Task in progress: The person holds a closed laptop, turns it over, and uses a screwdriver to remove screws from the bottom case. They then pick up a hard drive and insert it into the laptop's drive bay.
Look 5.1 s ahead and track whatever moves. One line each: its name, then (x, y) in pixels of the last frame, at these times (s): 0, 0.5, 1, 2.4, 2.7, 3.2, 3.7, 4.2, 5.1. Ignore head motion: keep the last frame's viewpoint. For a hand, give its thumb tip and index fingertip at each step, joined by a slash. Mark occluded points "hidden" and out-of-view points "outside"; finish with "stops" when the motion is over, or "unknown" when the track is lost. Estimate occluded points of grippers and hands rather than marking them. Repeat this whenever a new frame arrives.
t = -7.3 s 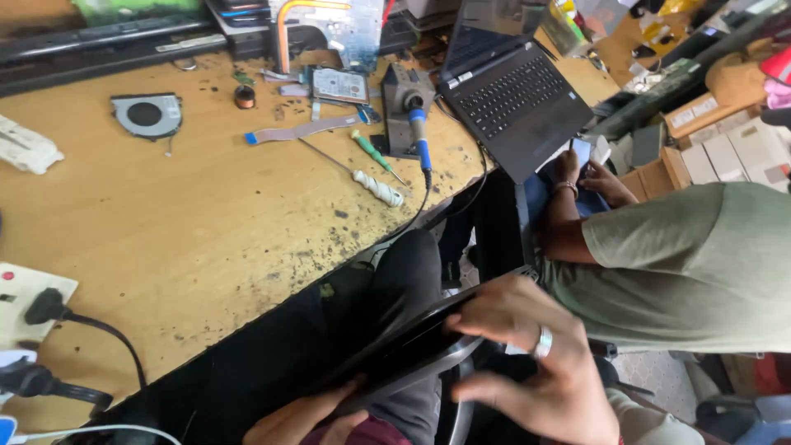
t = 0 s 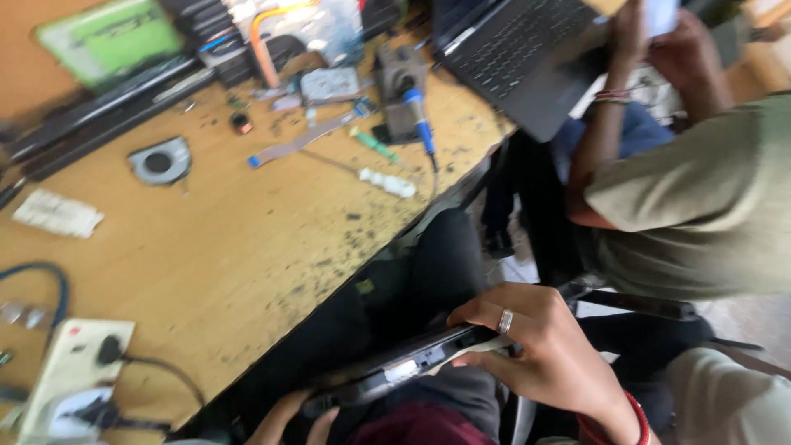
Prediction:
closed black laptop with masking tape: (433, 352) (425, 351) (426, 356) (434, 347) (436, 352) (431, 352) (468, 348) (469, 391) (485, 373)
left hand: (332, 405)/(317, 392) (349, 419)/(249, 411) (379, 389)/(317, 346) (367, 399)/(309, 355) (369, 404)/(306, 361) (366, 404)/(312, 361) (345, 420)/(335, 369) (388, 437)/(418, 375) (449, 417)/(448, 384)
right hand: (449, 364)/(448, 322) (391, 374)/(391, 340) (413, 361)/(412, 346) (519, 333)/(522, 291) (526, 321)/(528, 309) (562, 317)/(547, 290) (655, 304)/(639, 268) (424, 441)/(426, 377) (535, 403)/(543, 309)

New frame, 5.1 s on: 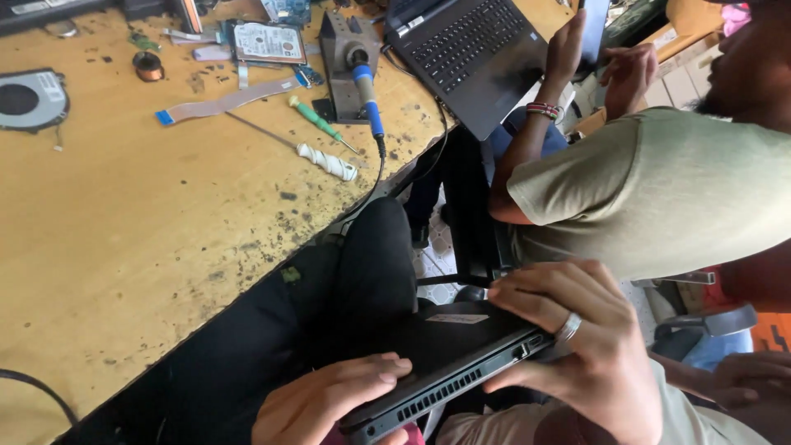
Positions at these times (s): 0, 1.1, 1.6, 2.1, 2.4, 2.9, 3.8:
closed black laptop with masking tape: (439, 365) (442, 363) (430, 345) (376, 343) (378, 291) (424, 275) (427, 309)
left hand: (407, 411)/(403, 377) (336, 427)/(372, 393) (336, 405)/(367, 369) (340, 385)/(304, 340) (337, 377)/(297, 349) (376, 383)/(374, 312) (396, 388)/(402, 326)
right hand: (482, 390)/(493, 301) (525, 366)/(534, 323) (511, 346)/(527, 299) (436, 318)/(436, 292) (433, 307)/(440, 280) (445, 312)/(432, 269) (411, 332)/(400, 314)

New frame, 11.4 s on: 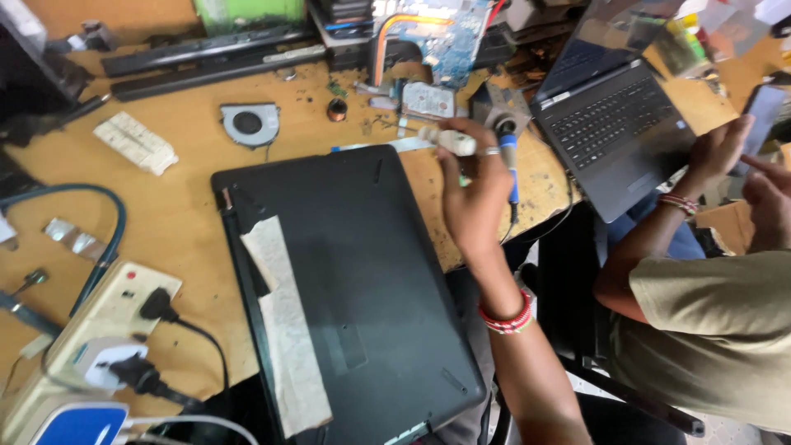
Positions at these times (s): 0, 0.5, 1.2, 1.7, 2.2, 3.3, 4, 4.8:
closed black laptop with masking tape: hidden (340, 292) (332, 298) (325, 300) (331, 297) (328, 298) (291, 328) (306, 329)
white-handled screwdriver: (430, 135) (438, 297) outside outside outside outside outside outside
right hand: (438, 150)/(453, 120) (471, 320)/(504, 264) outside/(455, 393) outside/(449, 394) outside/(455, 396) outside outside outside

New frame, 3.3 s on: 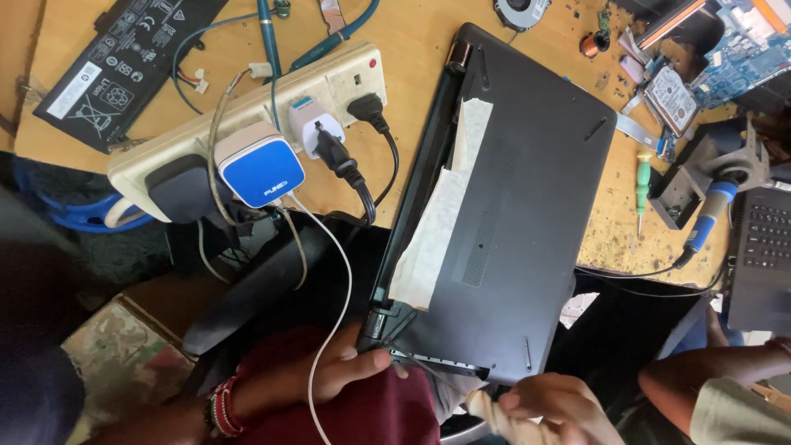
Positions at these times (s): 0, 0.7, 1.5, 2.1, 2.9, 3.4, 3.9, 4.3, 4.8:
closed black laptop with masking tape: (491, 208) (477, 210) (478, 220) (476, 220) (470, 217) (478, 213) (482, 213) (466, 216) (466, 226)
white-handled screwdriver: (480, 403) (429, 410) (463, 360) (460, 382) (471, 407) (467, 392) (462, 402) (517, 425) outside
left hand: (386, 353)/(404, 346) (361, 355)/(399, 334) (363, 358)/(359, 373) (366, 359)/(357, 376) (361, 359)/(378, 356) (367, 353)/(359, 371) (356, 355)/(368, 333) (342, 349)/(354, 345) (295, 273)/(327, 251)
right hand: (495, 402)/(508, 409) (372, 372)/(401, 386) (384, 351)/(399, 349) (383, 356)/(402, 357) (381, 363)/(401, 346) (386, 348)/(409, 358) (408, 365)/(394, 359) (460, 357)/(448, 359) (730, 111)/(729, 100)

